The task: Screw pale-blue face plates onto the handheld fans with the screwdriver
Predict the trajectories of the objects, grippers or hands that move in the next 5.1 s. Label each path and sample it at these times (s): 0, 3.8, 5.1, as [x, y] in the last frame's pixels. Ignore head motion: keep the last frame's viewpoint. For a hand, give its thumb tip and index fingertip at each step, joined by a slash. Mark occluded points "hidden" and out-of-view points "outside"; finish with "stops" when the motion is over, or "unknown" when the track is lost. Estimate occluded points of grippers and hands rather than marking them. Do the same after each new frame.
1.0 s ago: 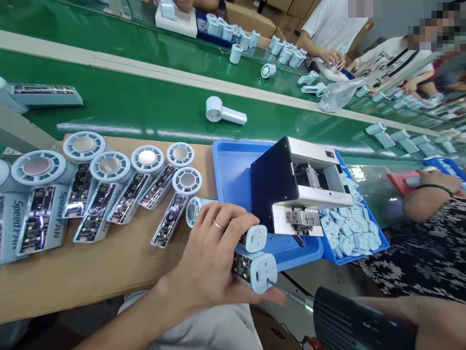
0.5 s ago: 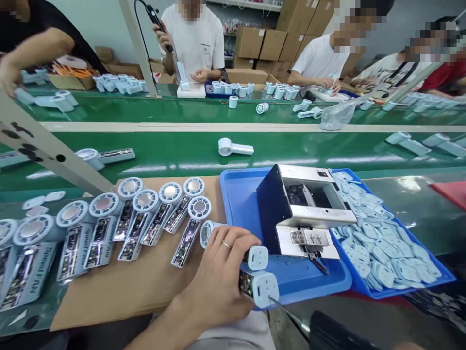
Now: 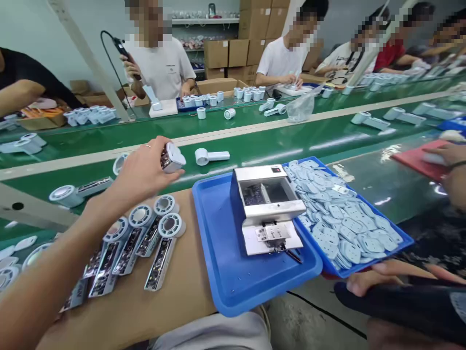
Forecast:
black electric screwdriver: [400, 306] [338, 291] [338, 291]
pair of pale-blue handheld fans: [159, 158] [173, 180] [173, 180]
pale-blue face plate: hidden [198, 299] [191, 261]
left hand: [183, 173]/[171, 151] [203, 294]/[183, 255] [211, 287]/[184, 273]
right hand: outside/[411, 265] [198, 294]/[189, 282] [207, 246]/[216, 247]

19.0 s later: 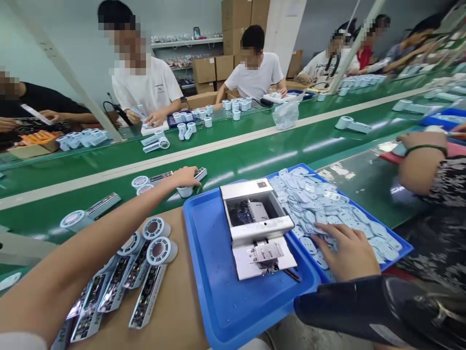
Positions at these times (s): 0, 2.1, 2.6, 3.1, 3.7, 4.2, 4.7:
pair of pale-blue handheld fans: [191, 182] [107, 201] [133, 309] [177, 334] [179, 325] [177, 331] [176, 337]
pale-blue face plate: hidden hidden hidden [203, 336] [172, 302] [179, 307] [176, 312]
pale-blue face plate: hidden hidden hidden [221, 328] [189, 289] [198, 304] [178, 346]
left hand: [201, 179]/[197, 174] [122, 188]/[102, 191] [163, 305]/[151, 251] [199, 331]/[177, 294] [201, 325]/[160, 315] [204, 346]/[164, 323] outside/[169, 325]
right hand: [315, 232]/[312, 224] [379, 230]/[365, 228] unknown

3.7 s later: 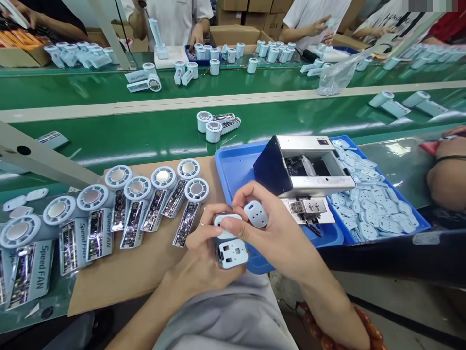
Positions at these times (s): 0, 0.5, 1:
pair of pale-blue handheld fans: [230, 243] [234, 246] [240, 249]
pale-blue face plate: [228, 225] [234, 230] [237, 231]
pale-blue face plate: [256, 214] [273, 226] [252, 254]
left hand: [239, 248]/[229, 230] [256, 260]/[229, 237] [263, 290]/[234, 240]
right hand: [212, 227]/[234, 212] [254, 221]/[267, 208] [241, 256]/[253, 242]

